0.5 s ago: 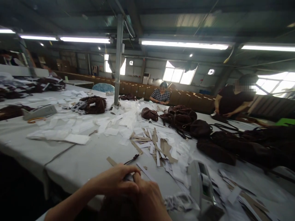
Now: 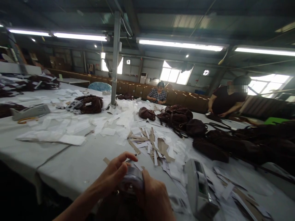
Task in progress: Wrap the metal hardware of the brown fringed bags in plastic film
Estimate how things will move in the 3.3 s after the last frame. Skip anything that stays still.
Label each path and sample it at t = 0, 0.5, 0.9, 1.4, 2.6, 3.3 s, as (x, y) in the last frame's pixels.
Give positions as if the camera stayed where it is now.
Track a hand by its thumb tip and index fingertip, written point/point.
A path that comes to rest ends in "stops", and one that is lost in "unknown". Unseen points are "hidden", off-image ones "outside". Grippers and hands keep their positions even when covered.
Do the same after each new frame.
white-wrapped bag strap: (131, 178) (125, 156) (135, 167) (129, 165) (144, 188) (137, 212)
left hand: (130, 164)/(135, 160) (114, 131)/(112, 138) (135, 149)/(127, 153) (114, 133)/(122, 140) (149, 177)/(145, 174) (141, 211)/(137, 213)
right hand: (133, 180)/(135, 181) (139, 181)/(145, 179) (141, 182)/(145, 158) (134, 181)/(138, 167) (137, 198)/(141, 192) (141, 211)/(143, 213)

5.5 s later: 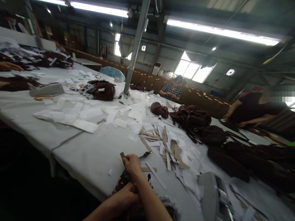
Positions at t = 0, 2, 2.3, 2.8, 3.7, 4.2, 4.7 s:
white-wrapped bag strap: (164, 206) outside outside outside outside outside outside
tan cardboard strip: (124, 159) outside outside outside outside outside outside
left hand: (148, 199)/(148, 199) outside/(147, 189) outside/(142, 189) outside outside/(153, 219) outside outside
right hand: (124, 157)/(124, 159) outside outside outside outside outside outside

